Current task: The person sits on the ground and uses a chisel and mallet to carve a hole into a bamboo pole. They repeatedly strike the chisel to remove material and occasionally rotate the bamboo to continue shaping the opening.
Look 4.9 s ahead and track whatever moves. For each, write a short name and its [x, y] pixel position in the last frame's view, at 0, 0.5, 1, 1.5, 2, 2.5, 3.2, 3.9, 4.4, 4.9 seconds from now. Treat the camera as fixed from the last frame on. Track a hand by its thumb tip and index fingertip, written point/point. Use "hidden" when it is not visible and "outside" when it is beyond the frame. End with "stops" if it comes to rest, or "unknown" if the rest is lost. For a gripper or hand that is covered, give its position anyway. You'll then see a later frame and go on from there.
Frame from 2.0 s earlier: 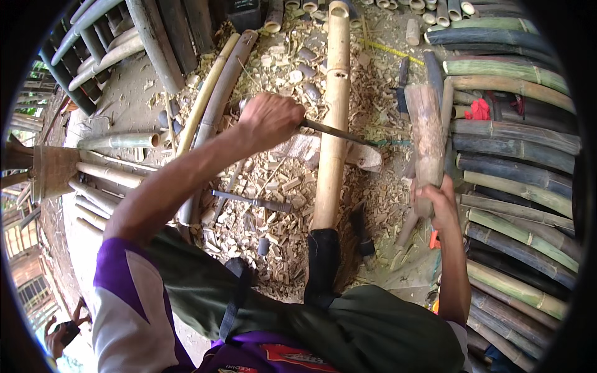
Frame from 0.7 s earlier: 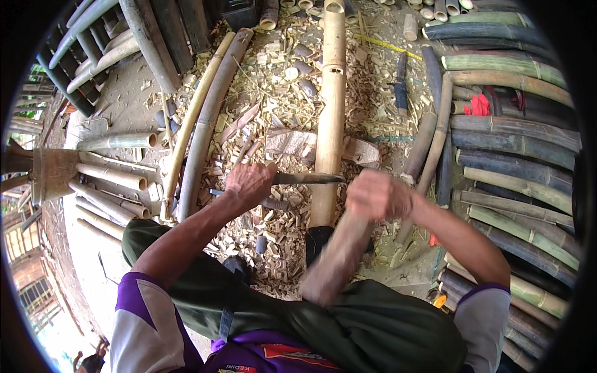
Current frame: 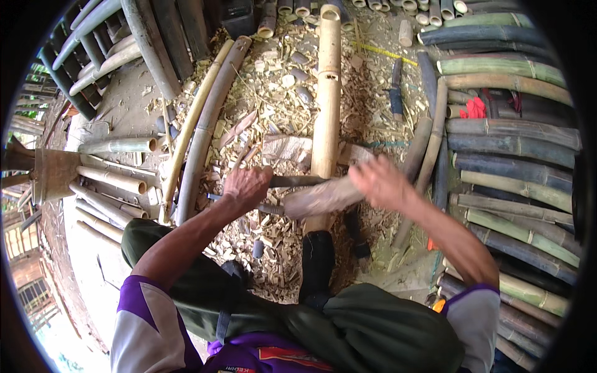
wooden club mallet: [334, 194] [340, 232] [322, 241] [389, 157] [343, 153] [339, 136] [388, 135] [335, 222] [331, 200] [331, 198]
long machete with dark wrapped handle: [282, 181] [287, 181] [276, 125] [297, 155] [295, 157] [297, 157] [292, 200] [287, 181] [286, 177] [288, 170]
left hand: [264, 179]/[261, 178] [267, 180]/[264, 180] [274, 149]/[276, 148] [295, 161]/[273, 160] [297, 163]/[279, 163] [296, 163]/[269, 161] [288, 200]/[276, 190] [267, 178]/[268, 176] [267, 175]/[265, 173] [269, 167]/[269, 168]
right hand: [371, 181]/[365, 175] [357, 188]/[351, 195] [348, 270]/[345, 236] [396, 201]/[397, 176] [363, 180]/[369, 156] [365, 165]/[365, 142] [381, 172]/[384, 150] [361, 202]/[353, 179] [360, 185]/[356, 176] [356, 194]/[356, 173]

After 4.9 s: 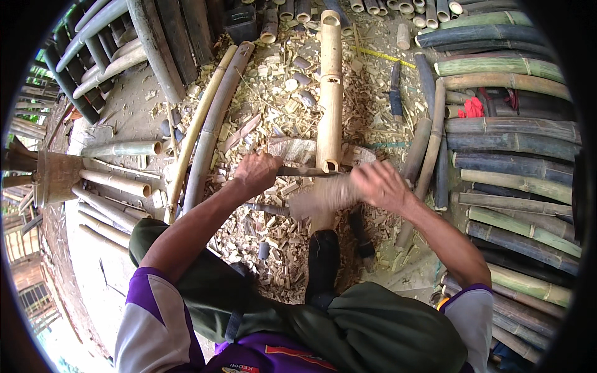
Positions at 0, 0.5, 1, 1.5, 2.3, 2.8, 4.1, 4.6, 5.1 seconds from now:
wooden club mallet: [334, 194] [398, 151] [395, 191] [387, 189] stops
long machete with dark wrapped handle: [289, 171] [266, 121] [253, 134] stops
carving knife with black wrapped grip: [361, 238] [361, 238] [361, 238] [358, 225] [358, 189] [342, 129] [316, 187] [294, 175] [304, 180]
left hand: [270, 168]/[270, 169] [269, 134]/[257, 138] [342, 177]/[330, 168] [333, 151]/[329, 143] [366, 228]/[388, 201] [371, 167]/[356, 120] [321, 228]/[314, 185] [267, 208]/[263, 203] [272, 212]/[270, 206]
right hand: [357, 192]/[356, 171] [385, 172]/[398, 168] [382, 210]/[401, 205] [358, 243]/[363, 235] [352, 209]/[352, 197] [360, 161]/[358, 153] [325, 201]/[322, 200] [319, 185]/[306, 188] [322, 187]/[308, 192]

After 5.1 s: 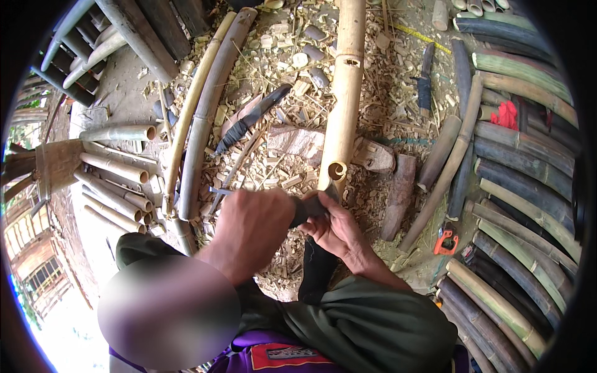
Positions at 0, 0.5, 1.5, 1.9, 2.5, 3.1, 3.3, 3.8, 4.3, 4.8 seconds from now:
carving knife with black wrapped grip: [298, 211] [326, 237] [302, 176] [278, 200] [286, 180] [304, 231] [280, 196] [304, 211] [334, 215] [357, 218]
left hand: [266, 222]/[265, 215] [328, 259]/[312, 245] [277, 177]/[275, 175] [265, 214]/[263, 197] [260, 189]/[258, 182] [311, 252]/[298, 239] [270, 215]/[259, 199] [292, 232]/[285, 226] [360, 228]/[365, 216] [342, 211]/[345, 202]
right hand: [326, 192]/[310, 197] [332, 199]/[327, 210] [327, 174]/[315, 170] [309, 179]/[298, 180] [318, 180]/[305, 182] [319, 197]/[314, 210] [313, 174]/[299, 183] [318, 192]/[308, 192] [353, 211]/[362, 203] [419, 203]/[432, 203]

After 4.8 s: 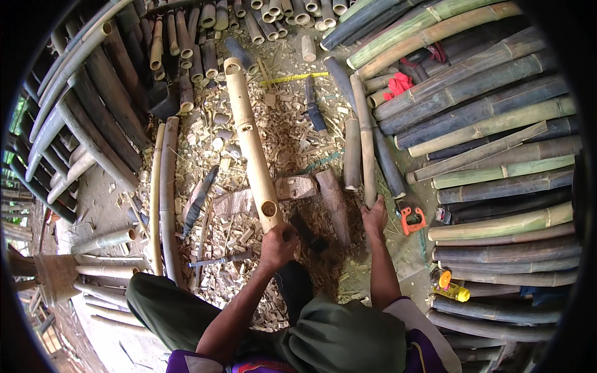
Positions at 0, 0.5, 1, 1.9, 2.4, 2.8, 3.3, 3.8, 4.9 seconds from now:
carving knife with black wrapped grip: [310, 237] [310, 237] [310, 237] [310, 237] [310, 237] [310, 237] [308, 234] [307, 232] [296, 182]
thin tan bamboo pole: [368, 159] [361, 156] [319, 153] [279, 172] [343, 217] [357, 201] [353, 179] [196, 194] [203, 206]
left hand: [293, 239]/[292, 232] [299, 237]/[297, 230] [298, 225]/[291, 213] [226, 176]/[213, 146] [367, 226]/[375, 205] [372, 222]/[361, 191] [346, 191]/[324, 175] [205, 199]/[193, 194] [297, 192]/[289, 154]
right hand: [363, 203]/[375, 196] [357, 200]/[365, 192] [325, 213]/[332, 202] [320, 249]/[324, 231] [311, 223]/[310, 201] [280, 212]/[280, 197] [280, 206]/[281, 188] [316, 244]/[316, 227] [297, 188]/[294, 179]

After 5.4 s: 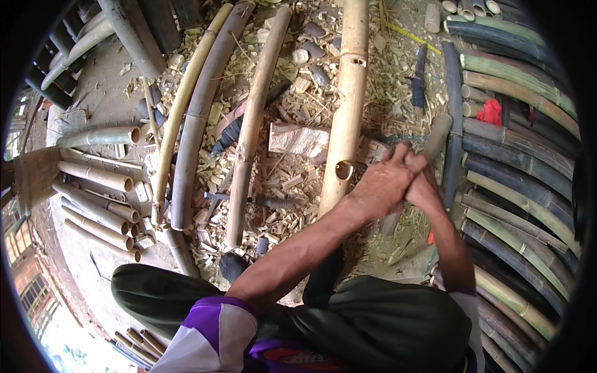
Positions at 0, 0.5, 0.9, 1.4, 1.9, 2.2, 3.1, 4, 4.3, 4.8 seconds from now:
carving knife with black wrapped grip: [392, 177] [398, 182] [375, 213] [387, 210] [397, 188] [394, 147] [360, 226] [372, 242] [376, 248] [376, 248]
thin tan bamboo pole: [251, 123] [251, 123] [251, 123] [251, 123] [251, 123] [251, 123] [251, 123] [251, 123] [252, 129] [306, 112]
left hand: [393, 192]/[423, 160] [403, 190]/[411, 136] [375, 230]/[406, 190] [391, 218]/[410, 175] [391, 199]/[422, 162] [387, 164]/[387, 115] [365, 230]/[392, 208] [296, 190]/[299, 170] [252, 160]/[236, 146] [306, 156]/[304, 133]
right hand: [390, 167]/[390, 162] [388, 180]/[384, 163] [363, 201]/[364, 190] [372, 198]/[371, 186] [387, 178]/[391, 162] [365, 145]/[366, 136] [344, 197]/[349, 187] [351, 192]/[361, 182] [277, 207]/[279, 197] [291, 205]/[293, 187]

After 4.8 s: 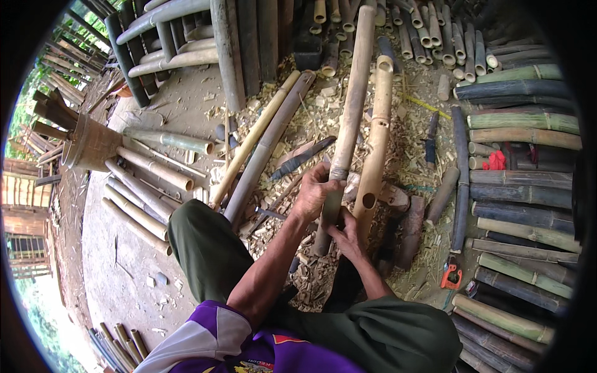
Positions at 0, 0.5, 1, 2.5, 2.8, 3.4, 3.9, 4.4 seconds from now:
thin tan bamboo pole: [343, 154] [366, 139] [414, 155] [461, 205] [461, 199] [436, 192] [440, 208] [490, 173]
left hand: [341, 182]/[341, 169] [382, 160]/[372, 146] [423, 177]/[427, 155] [419, 217]/[438, 196] [412, 215]/[431, 193] [405, 217]/[421, 194] [418, 220]/[420, 202] [493, 204]/[484, 188]
right hand: [325, 223]/[328, 212] [340, 225]/[353, 205] [368, 222]/[378, 205] unknown

